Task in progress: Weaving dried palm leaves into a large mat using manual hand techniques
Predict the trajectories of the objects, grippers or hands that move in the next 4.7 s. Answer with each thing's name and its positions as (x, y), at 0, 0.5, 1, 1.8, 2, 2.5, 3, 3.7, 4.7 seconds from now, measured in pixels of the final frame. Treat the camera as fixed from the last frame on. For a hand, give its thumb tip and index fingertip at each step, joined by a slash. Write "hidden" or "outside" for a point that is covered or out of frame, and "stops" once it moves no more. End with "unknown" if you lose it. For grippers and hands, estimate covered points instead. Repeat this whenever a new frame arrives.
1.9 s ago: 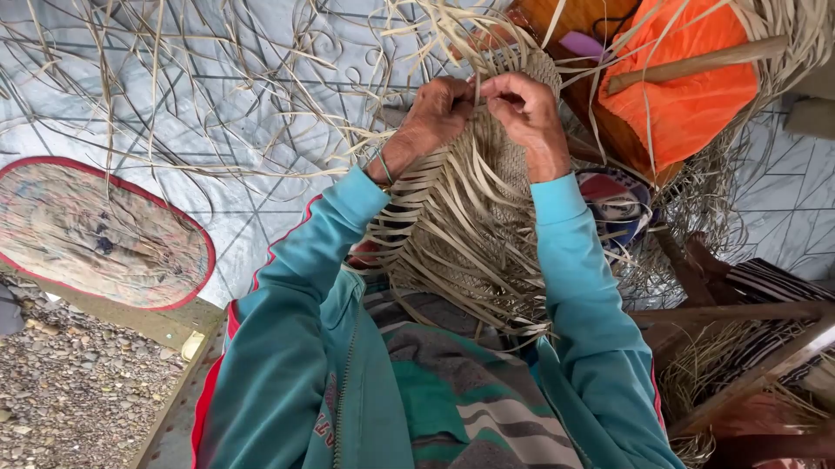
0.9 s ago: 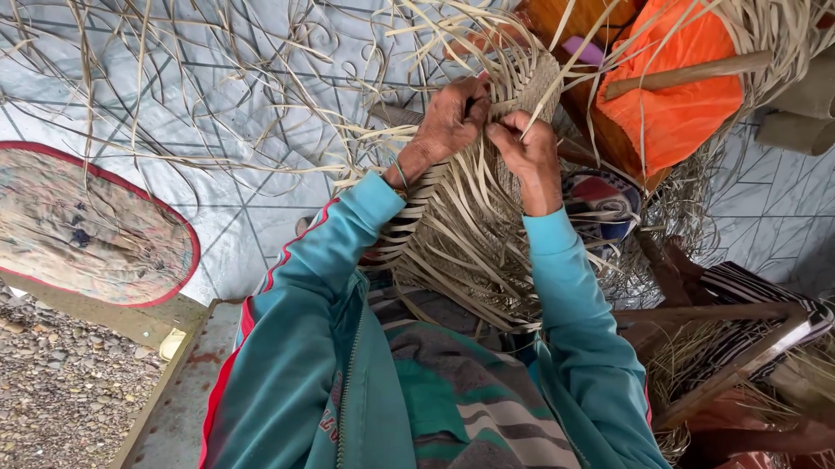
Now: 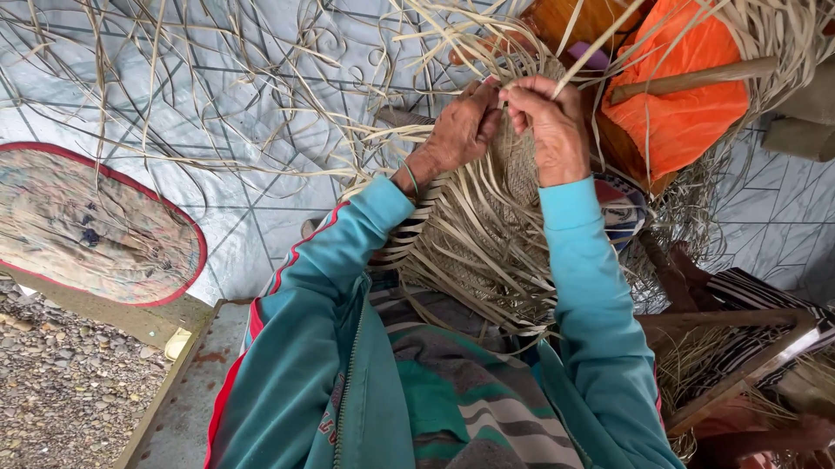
left hand: (486, 118)/(495, 105) (482, 109)/(489, 120) (491, 105)/(491, 112) (490, 116)/(503, 116) (492, 109)/(508, 100) (494, 104)/(497, 116) (506, 106)/(502, 104) (503, 102)/(521, 101) (509, 112)/(512, 100)
right hand: (510, 93)/(507, 89) (504, 107)/(510, 108) (506, 134)/(510, 145) (548, 73)/(544, 78) (509, 107)/(510, 90) (538, 126)/(530, 134) (515, 127)/(514, 142) (525, 106)/(529, 107) (534, 88)/(561, 85)

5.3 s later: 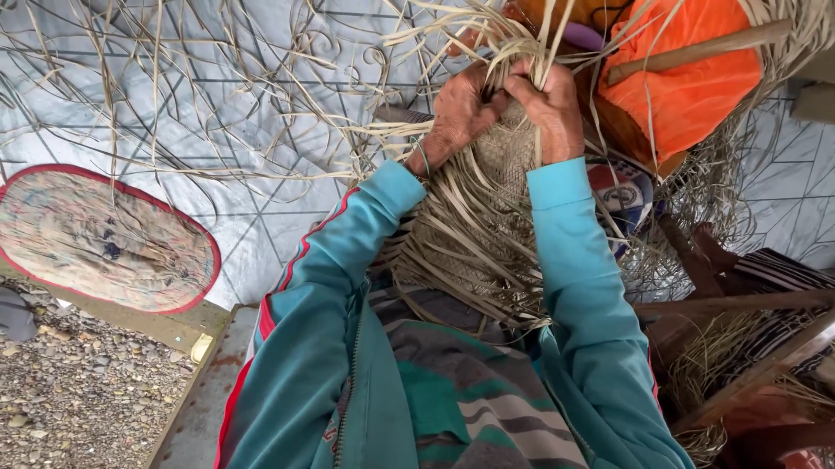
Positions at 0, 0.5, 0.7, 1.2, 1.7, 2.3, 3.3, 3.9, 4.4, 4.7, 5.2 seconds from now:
partly woven palm leaf mat: (480, 206) (475, 205) (478, 202) (477, 206) (492, 202) (482, 203) (487, 207) (465, 199) (461, 198) stops
left hand: (488, 97)/(500, 88) (507, 90)/(510, 99) (496, 98)/(496, 102) (500, 100)/(502, 99) (511, 104)/(504, 96) (515, 98)/(515, 89) (513, 82)/(511, 87) (481, 97)/(481, 93) (459, 90)/(467, 86) (461, 84)/(466, 78) (457, 92)/(459, 97)
right hand: (511, 82)/(513, 73) (529, 105)/(551, 89) (556, 104)/(596, 69) (494, 124)/(520, 97) (691, 176)/(710, 176) (528, 109)/(525, 81) (720, 244)/(670, 240) (510, 116)/(514, 87) (513, 116)/(514, 87) (511, 118)/(515, 90) (497, 102)/(481, 71)

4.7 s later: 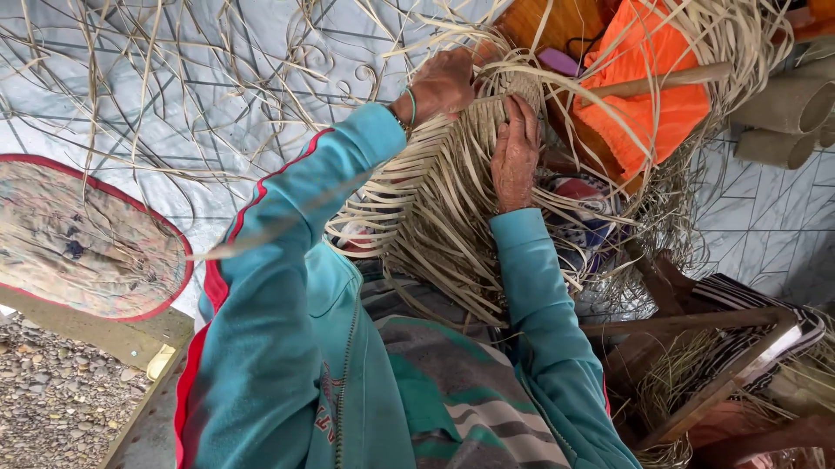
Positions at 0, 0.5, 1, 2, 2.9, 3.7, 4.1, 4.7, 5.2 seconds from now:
partly woven palm leaf mat: (451, 195) (448, 202) (447, 206) (457, 207) (453, 208) (462, 210) stops
left hand: (457, 92)/(462, 88) (453, 101)/(454, 106) (465, 99)/(468, 112) (474, 105)/(478, 110) (476, 98)/(483, 100) (478, 101)/(478, 105) (478, 109)/(486, 115) (488, 101)/(487, 112) (494, 98)/(494, 98)
right hand: (503, 124)/(507, 99) (491, 109)/(477, 79) (469, 117)/(467, 116) (493, 98)/(493, 98) (475, 122)/(474, 117) (496, 111)/(493, 115) (522, 86)/(519, 83) (504, 131)/(500, 140) (505, 116)/(505, 118)

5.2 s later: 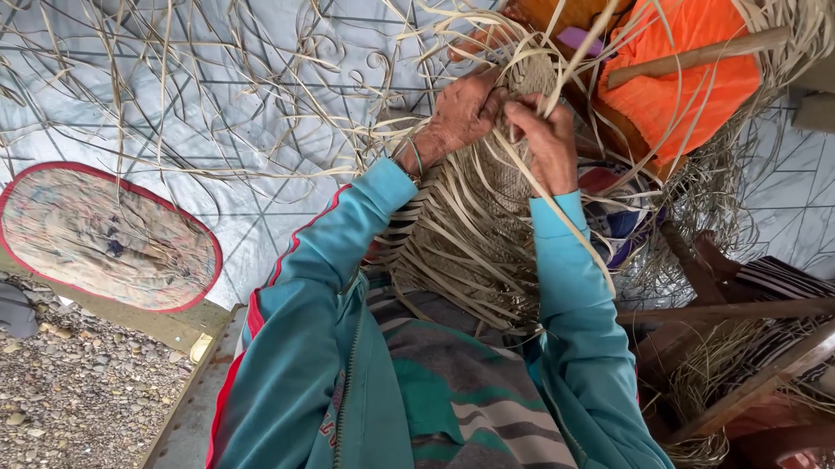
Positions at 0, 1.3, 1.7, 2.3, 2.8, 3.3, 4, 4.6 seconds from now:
partly woven palm leaf mat: (475, 208) (480, 205) (481, 206) (483, 205) (481, 204) (477, 199) (491, 201) (485, 200)
left hand: (501, 88)/(503, 87) (504, 82)/(506, 90) (499, 100)/(507, 91) (494, 89)/(514, 84) (506, 87)/(501, 97) (492, 97)/(501, 91) (521, 94)/(514, 90) (523, 95)/(520, 83)
right hand: (512, 109)/(513, 110) (516, 108)/(519, 125) (537, 57)/(547, 54) (522, 75)/(536, 63) (533, 97)/(531, 87) (490, 111)/(512, 75) (609, 86)/(619, 70) (558, 85)/(557, 78)

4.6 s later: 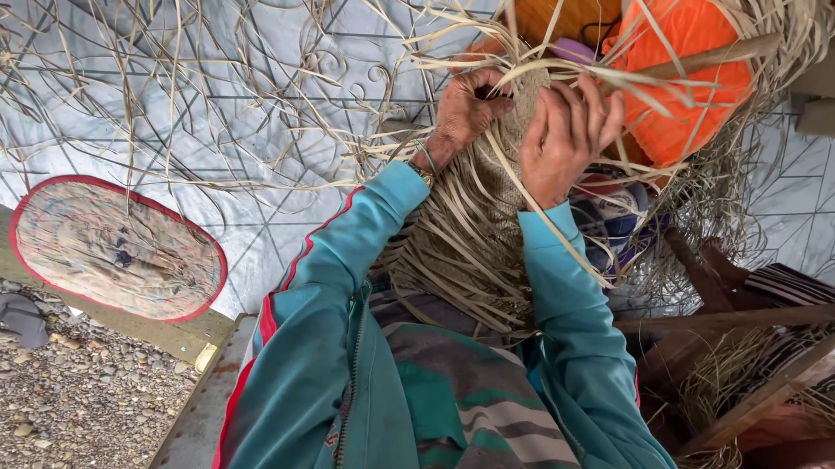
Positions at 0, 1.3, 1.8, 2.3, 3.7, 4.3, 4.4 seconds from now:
partly woven palm leaf mat: (478, 208) (503, 210) (508, 214) (485, 223) (464, 210) stops
left hand: (513, 105)/(509, 94) (520, 92)/(515, 97) (520, 89)/(509, 103) (459, 65)/(448, 52) (468, 97)/(460, 99) stops
right hand: (543, 95)/(542, 89) (427, 404)/(420, 378) (495, 393)/(429, 359) (494, 162)/(512, 124) (498, 150)/(514, 122) (502, 156)/(513, 125) (505, 151)/(516, 123)

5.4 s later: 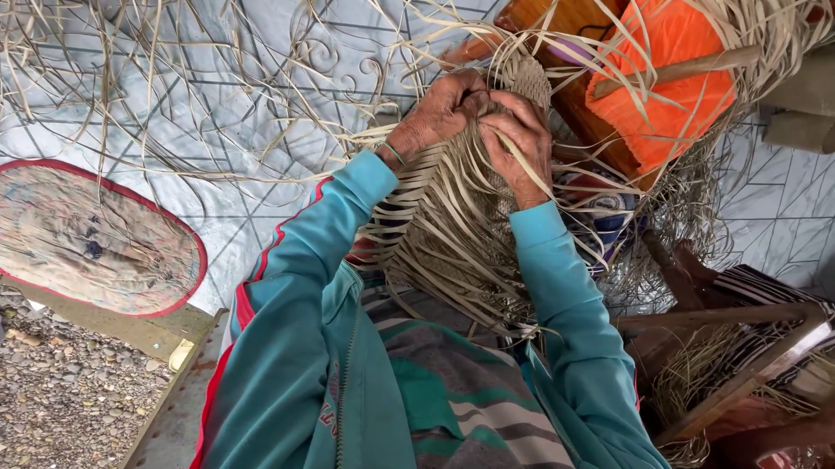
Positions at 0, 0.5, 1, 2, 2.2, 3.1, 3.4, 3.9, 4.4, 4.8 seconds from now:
partly woven palm leaf mat: (462, 211) (475, 209) (468, 211) (467, 213) (466, 207) (476, 213) (476, 209) (478, 213) (481, 213) (472, 213)
left hand: (480, 96)/(480, 105) (479, 96)/(481, 104) (488, 92)/(484, 98) (473, 99)/(479, 101) (480, 95)/(488, 102) (502, 101)/(498, 100) (497, 100)/(503, 96) (496, 94)/(497, 98) (506, 109)/(504, 90) (496, 93)/(502, 97)
right hand: (483, 124)/(484, 123) (513, 237)/(502, 238) (493, 122)/(496, 124) (496, 96)/(496, 81) (490, 108)/(492, 110) (517, 91)/(515, 98) (519, 84)/(521, 76) (532, 118)/(543, 110) (526, 89)/(532, 94) (519, 91)/(519, 85)

